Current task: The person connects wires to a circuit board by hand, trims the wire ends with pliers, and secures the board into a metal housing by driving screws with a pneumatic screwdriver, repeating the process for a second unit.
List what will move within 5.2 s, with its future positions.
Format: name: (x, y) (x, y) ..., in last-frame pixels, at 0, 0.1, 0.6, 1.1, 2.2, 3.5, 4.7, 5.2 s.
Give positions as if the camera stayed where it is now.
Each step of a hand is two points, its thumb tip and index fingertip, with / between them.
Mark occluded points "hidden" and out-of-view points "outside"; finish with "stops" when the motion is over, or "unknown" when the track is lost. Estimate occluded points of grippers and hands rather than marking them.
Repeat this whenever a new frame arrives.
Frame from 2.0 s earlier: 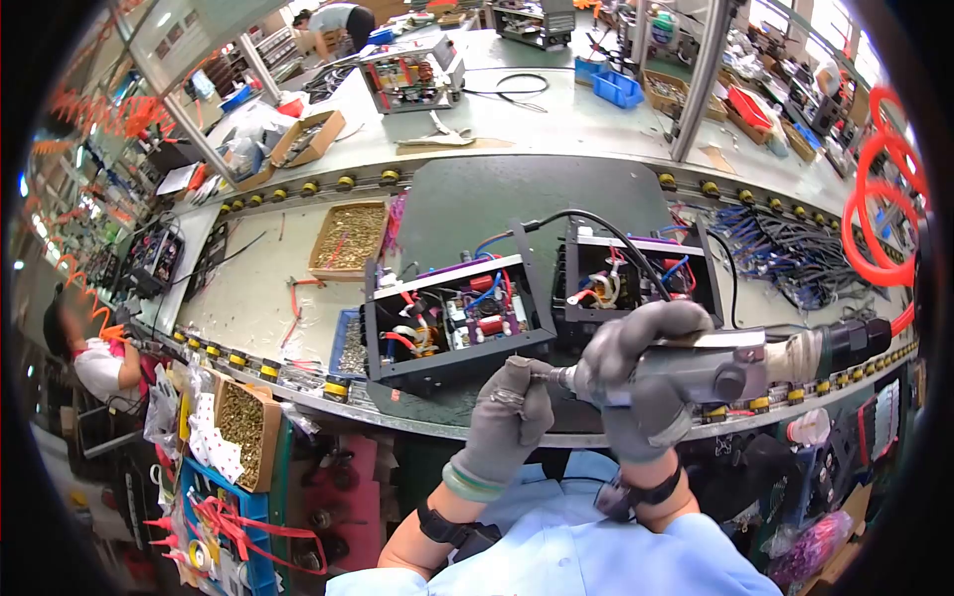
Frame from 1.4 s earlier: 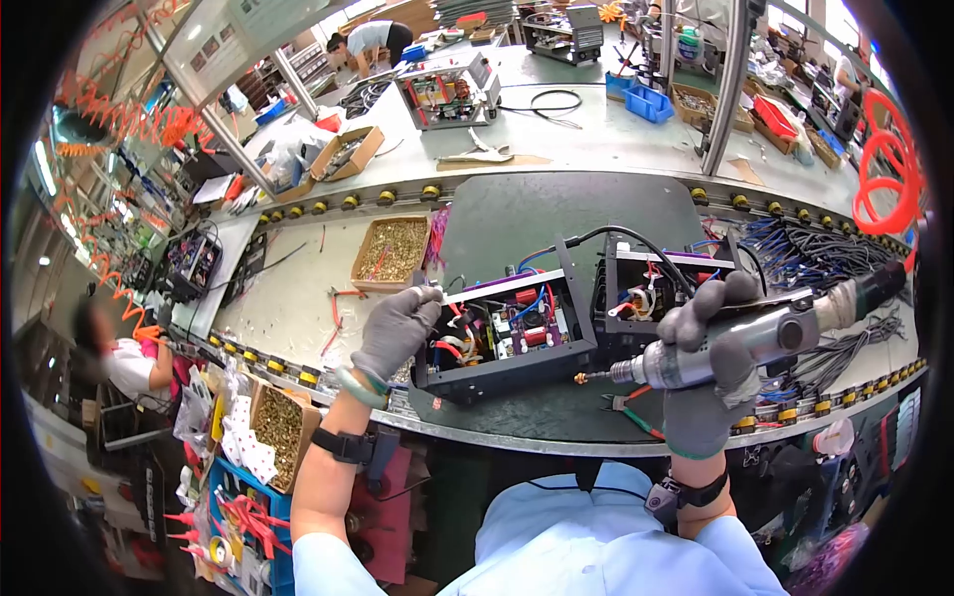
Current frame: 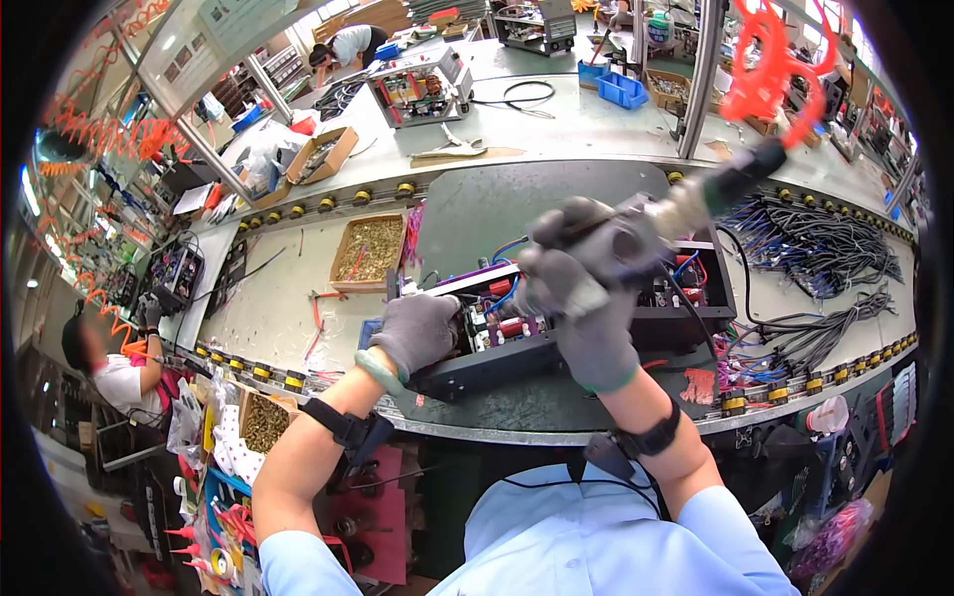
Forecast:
silver pneumatic screwdriver: (634, 241) (572, 218) (545, 212) (438, 217) (634, 341) (642, 399) (678, 324) (671, 303)
left hand: (452, 321)/(448, 317) (450, 322)/(448, 316) (456, 325)/(458, 315) (452, 322)/(433, 324) (437, 416)/(450, 395) (486, 402)/(518, 404) (459, 337)/(450, 349) (451, 350)/(445, 350)
right hand: (538, 260)/(569, 206) (501, 240)/(523, 197) (483, 238)/(496, 208) (411, 262)/(420, 229) (549, 391)/(569, 298) (575, 436)/(584, 354) (638, 340)/(651, 262) (614, 324)/(635, 248)

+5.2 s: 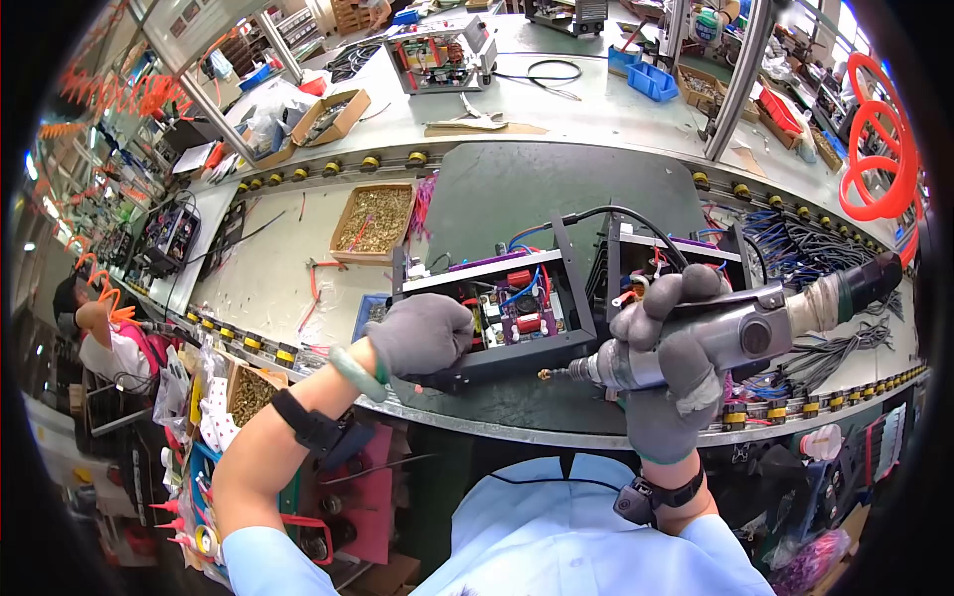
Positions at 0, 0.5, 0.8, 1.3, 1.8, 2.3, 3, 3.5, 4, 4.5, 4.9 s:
silver pneumatic screwdriver: (730, 334) (607, 274) (511, 271) (468, 247) (844, 382) (850, 398) (868, 395) (864, 415) (862, 417) (892, 419) (883, 415)
black power cable: (666, 238) (666, 238) (666, 238) (666, 238) (666, 238) (666, 238) (666, 238) (666, 238) (666, 238) (740, 297) (784, 172)
left hand: (461, 341)/(454, 339) (469, 344)/(466, 341) (466, 342)/(468, 338) (439, 287)/(448, 273) (618, 354)/(639, 363) (653, 353)/(675, 357) (707, 342)/(727, 375) (708, 334)/(729, 359) (698, 334)/(722, 348) (704, 337)/(709, 311) (721, 156)/(697, 141)
right hand: (672, 351)/(696, 264) (528, 295)/(551, 248) (461, 320)/(460, 270) (438, 306)/(434, 251) (814, 411)/(823, 301) (824, 402)/(843, 330) (840, 423)/(852, 347) (841, 423)/(860, 365) (840, 416)/(863, 366) (888, 426)/(904, 373) (883, 412)/(892, 375)

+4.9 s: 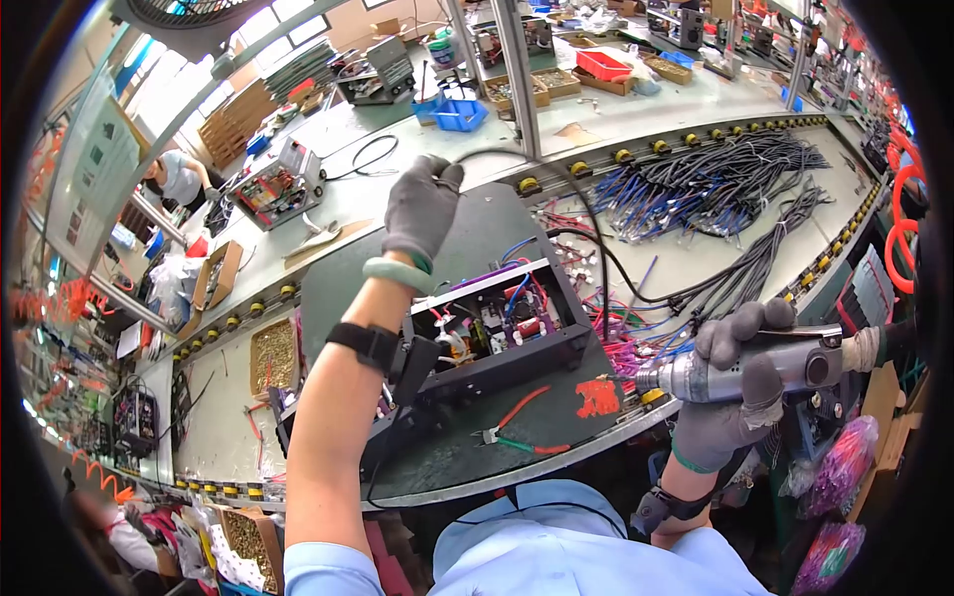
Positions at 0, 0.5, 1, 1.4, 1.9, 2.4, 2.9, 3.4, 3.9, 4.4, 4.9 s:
silver pneumatic screwdriver: (775, 364) (727, 337) (709, 346) (685, 325) (603, 230) (559, 224) (432, 226) (492, 202) (655, 382) (646, 373) (647, 383)
black power cable: (529, 156) (511, 230) stops
left hand: (464, 184)/(443, 183) (465, 306)/(468, 302) (474, 303)/(471, 309) (464, 330)/(450, 326) (457, 331)/(453, 328) (465, 323)/(463, 321) (465, 330)/(464, 322) (425, 414)/(442, 408) (497, 413)/(523, 415) (502, 414)/(528, 421) (491, 408)/(520, 416)
right hand: (765, 367)/(777, 298) (711, 349)/(711, 270) (673, 356)/(683, 277) (632, 340)/(646, 268) (529, 239)/(563, 197) (496, 240)/(514, 209) (415, 263)/(427, 234) (419, 267)/(428, 220) (602, 413)/(616, 332) (599, 402)/(603, 331) (617, 412)/(619, 330)

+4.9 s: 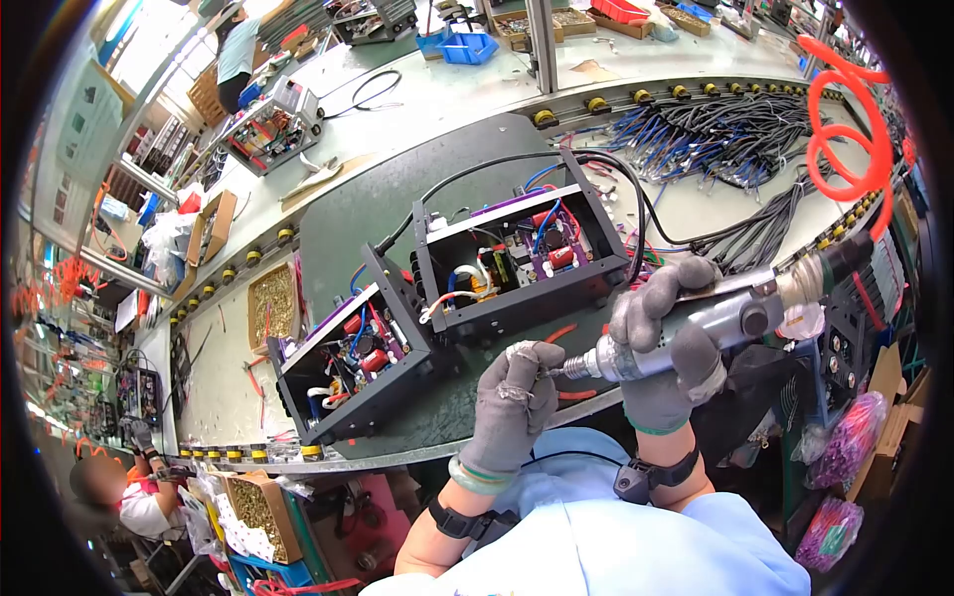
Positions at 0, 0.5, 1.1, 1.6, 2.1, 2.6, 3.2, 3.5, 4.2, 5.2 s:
silver pneumatic screwdriver: (726, 317) (769, 307) (781, 298) (746, 237) (620, 177) (493, 194) (460, 388) (464, 399) (467, 416) (197, 419)
left hand: (526, 348)/(558, 358) (452, 355)/(429, 338) (510, 276)/(495, 292) (481, 287)/(473, 294) (496, 288)/(488, 289) (508, 283)/(503, 266) (247, 498)/(240, 485) (236, 534)/(235, 528) (321, 403)/(320, 404) (255, 425)/(270, 419)
right hand: (696, 349)/(690, 256) (744, 347)/(750, 230) (744, 344)/(742, 236) (711, 279)/(693, 179) (539, 206)/(557, 163) (455, 250)/(449, 202) (425, 435)/(415, 395) (434, 432)/(424, 399) (429, 434)/(422, 406) (206, 467)/(180, 369)

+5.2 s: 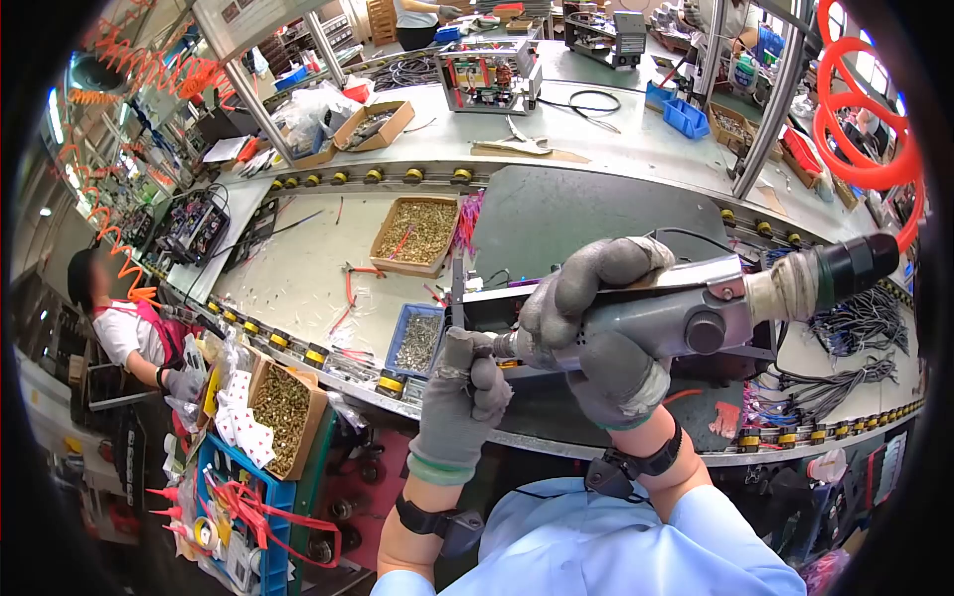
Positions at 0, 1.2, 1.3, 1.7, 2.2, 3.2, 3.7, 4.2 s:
silver pneumatic screwdriver: (678, 313) (442, 189) (424, 192) (643, 208) (821, 347) (874, 372) (867, 388) (757, 174)
left hand: (448, 340)/(483, 343) (474, 322)/(457, 295) (476, 323)/(460, 298) (418, 338)/(417, 330) (409, 342)/(403, 345) (693, 308)/(711, 328) (697, 310)/(720, 326) (666, 301)/(635, 271)
right hand: (611, 373)/(613, 243) (408, 233)/(415, 206) (398, 239)/(403, 210) (552, 283)/(528, 183) (800, 395)/(804, 268) (853, 399)/(875, 320) (829, 403)/(862, 339) (717, 184)/(722, 161)

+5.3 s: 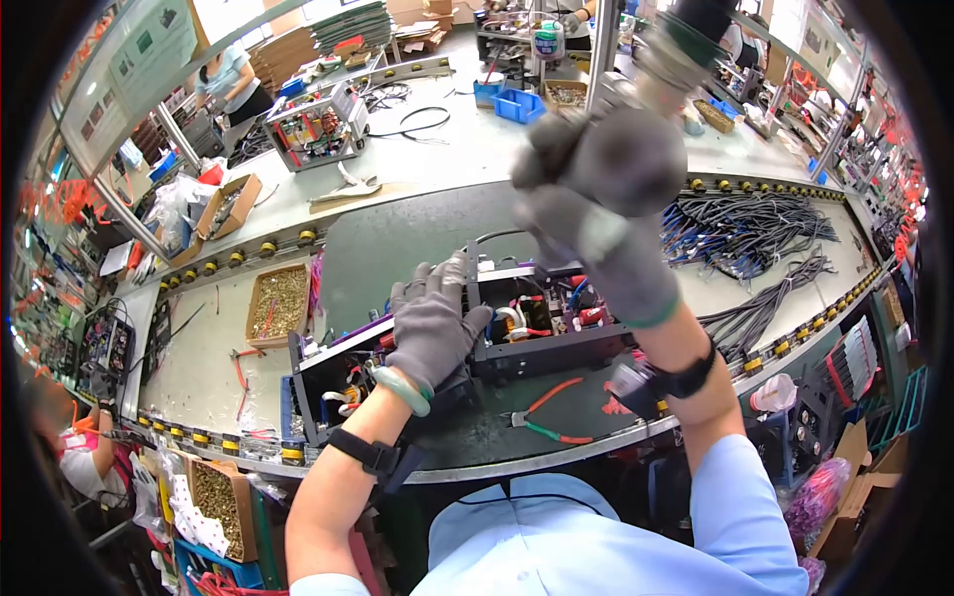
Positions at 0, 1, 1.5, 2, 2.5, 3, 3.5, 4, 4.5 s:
silver pneumatic screwdriver: (634, 142) (631, 300) (629, 289) (625, 305) (566, 376) (533, 247) (554, 318) (522, 202) (542, 379)
black metal housing with circuit board: (365, 380) (365, 380) (365, 380) (384, 375) (396, 365) (369, 242) (352, 273) (368, 299) (351, 413)
black metal housing with circuit board: (547, 314) (550, 311) (538, 325) (540, 323) (552, 309) (534, 208) (546, 225) (524, 268) (523, 355)
left hand: (489, 309)/(462, 262) (575, 285)/(564, 260) (526, 305)/(505, 258) (385, 340)/(372, 324) (380, 395)/(357, 341) (347, 290)/(341, 252) (355, 343)/(351, 316) (353, 254)/(355, 258) (385, 449)/(349, 405)
right hand: (533, 207)/(534, 149) (610, 346)/(607, 310) (608, 343)/(604, 311) (605, 343)/(602, 315) (587, 397)/(572, 366) (560, 268)/(558, 247) (574, 329)/(566, 309) (535, 222)/(539, 214) (555, 384)/(550, 347)

